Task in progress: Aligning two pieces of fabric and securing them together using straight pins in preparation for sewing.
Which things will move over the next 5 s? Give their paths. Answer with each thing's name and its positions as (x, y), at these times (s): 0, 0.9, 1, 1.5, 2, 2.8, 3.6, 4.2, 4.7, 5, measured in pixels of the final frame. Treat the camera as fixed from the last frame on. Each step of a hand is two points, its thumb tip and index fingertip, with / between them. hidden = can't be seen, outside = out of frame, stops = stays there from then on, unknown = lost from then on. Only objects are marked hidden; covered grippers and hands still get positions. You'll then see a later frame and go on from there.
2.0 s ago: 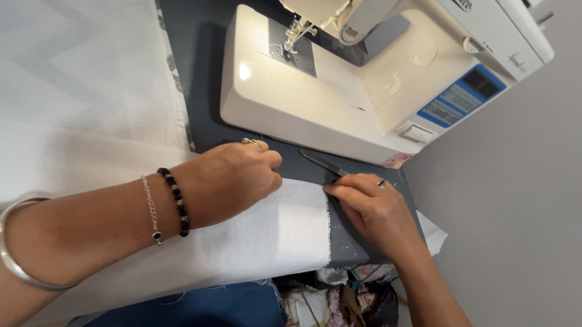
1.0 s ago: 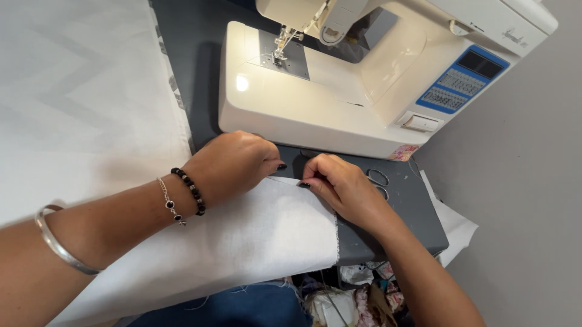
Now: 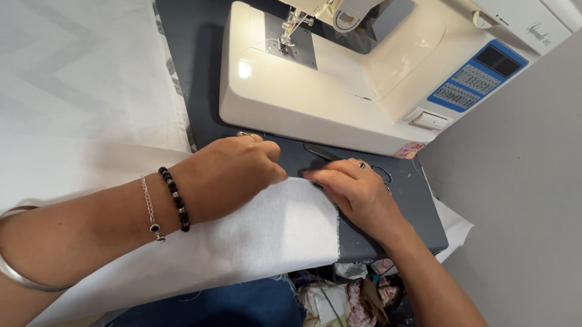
plain white fabric: (214, 243) (216, 249) (217, 248) (209, 251) (185, 235) (182, 231) (183, 242) (187, 249) (196, 245) (195, 246)
left hand: (258, 177)/(257, 185) (258, 182)/(271, 185) (258, 185)/(273, 186) (264, 183)/(274, 185) (233, 163)/(236, 170) (229, 167)/(229, 174) (225, 168)/(231, 171) (220, 180)/(225, 188) (211, 165)/(216, 192) (218, 165)/(211, 193)
right hand: (319, 182)/(308, 176) (340, 195)/(325, 186) (345, 195)/(330, 185) (300, 143)/(284, 137) (276, 173)/(268, 166) (273, 177)/(266, 171) (273, 175)/(270, 171) (277, 179)/(265, 177) (309, 179)/(297, 171) (310, 177)/(298, 175)

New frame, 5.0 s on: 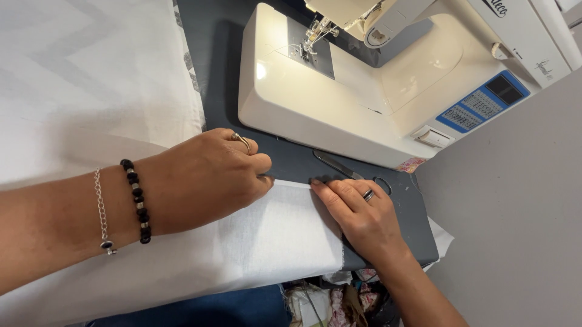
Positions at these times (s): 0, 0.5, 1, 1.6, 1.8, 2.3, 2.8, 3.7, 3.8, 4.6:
plain white fabric: (209, 250) (207, 251) (228, 238) (227, 242) (226, 243) (227, 245) (228, 246) (218, 249) (219, 250) (222, 252)
left hand: (235, 168)/(227, 196) (245, 175)/(235, 204) (279, 182)/(297, 187) (277, 181)/(299, 183) (279, 181)/(297, 182) (283, 179)/(298, 183) (289, 181)/(299, 184) (280, 190)/(308, 184) (280, 191)/(307, 185) (279, 191)/(303, 187)
right hand: (327, 187)/(315, 184) (339, 192)/(329, 190) (342, 192)/(333, 186) (340, 185)/(333, 183) (334, 188)/(332, 183) (334, 190)/(336, 186) (338, 194)/(329, 190) (342, 192)/(338, 186) (341, 189)/(338, 188) (342, 200)/(336, 195)

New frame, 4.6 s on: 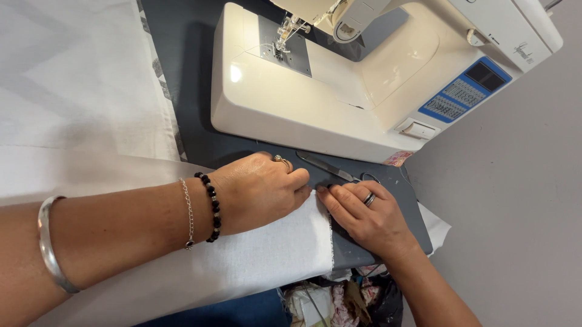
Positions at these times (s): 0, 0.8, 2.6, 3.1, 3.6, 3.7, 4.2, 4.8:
plain white fabric: (209, 262) (42, 143) (101, 149) (213, 271) stops
straight pin: hidden hidden hidden (336, 176) (326, 192) (325, 193) (324, 195) (320, 194)
left hand: (264, 194)/(289, 188) (299, 200)/(300, 200) (317, 187)/(317, 180) (280, 200)/(306, 196) (270, 193)/(306, 196) (272, 195)/(306, 195) (277, 195)/(297, 196) (289, 197)/(294, 199)
right hand: (328, 200)/(322, 195) (333, 210)/(319, 193) outside (358, 174)/(353, 175) (336, 191)/(332, 191) (336, 192)/(332, 194) (340, 202)/(332, 196) (331, 202)/(324, 198)

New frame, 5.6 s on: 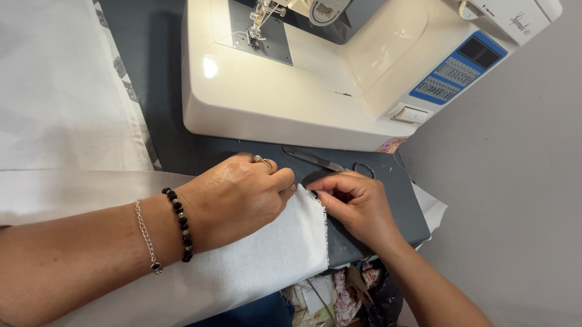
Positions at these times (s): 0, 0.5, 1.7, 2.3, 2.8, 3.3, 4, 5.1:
plain white fabric: (207, 274) (207, 275) (209, 276) (173, 262) (174, 264) (177, 277) (178, 271) (163, 259)
left hand: (265, 185)/(261, 203) (258, 179)/(257, 202) (261, 182)/(273, 195) (226, 165)/(218, 177) (219, 178)/(214, 187) (200, 181)/(204, 209) (202, 180)/(203, 205) (200, 173)/(182, 182)
right hand: (316, 193)/(309, 192) (314, 195)/(304, 184) (302, 175)/(293, 160) (281, 186)/(277, 180) (280, 187)/(275, 181) (287, 190)/(266, 186) stops

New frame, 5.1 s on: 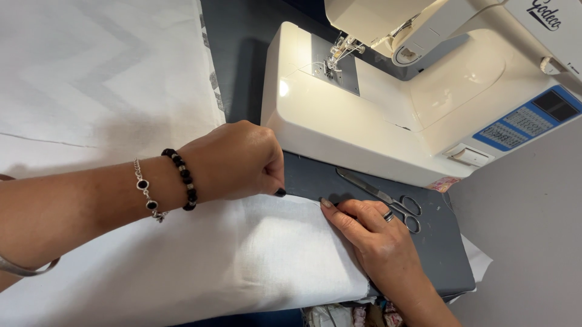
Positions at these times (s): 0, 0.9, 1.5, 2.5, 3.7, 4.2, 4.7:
plain white fabric: (223, 254) (227, 272) (222, 275) (234, 277) (109, 164) (156, 162) (183, 162)
left hand: (265, 182)/(251, 188) (248, 187)/(246, 221) (259, 191)/(248, 223) (269, 203)/(262, 222) (296, 231)/(305, 219) unknown
right hand: (344, 214)/(325, 205) (347, 213)/(327, 203) (340, 214)/(319, 204) (358, 214)/(338, 203) (257, 122)/(236, 108) outside outside

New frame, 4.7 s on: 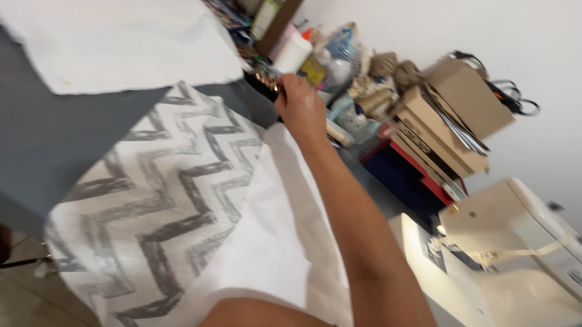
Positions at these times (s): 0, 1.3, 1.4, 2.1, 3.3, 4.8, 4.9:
plain white fabric: (268, 259) outside outside outside (334, 307) outside outside
sequined pincushion: (265, 82) outside outside outside stops
right hand: (283, 94)/(283, 84) outside outside outside outside outside outside

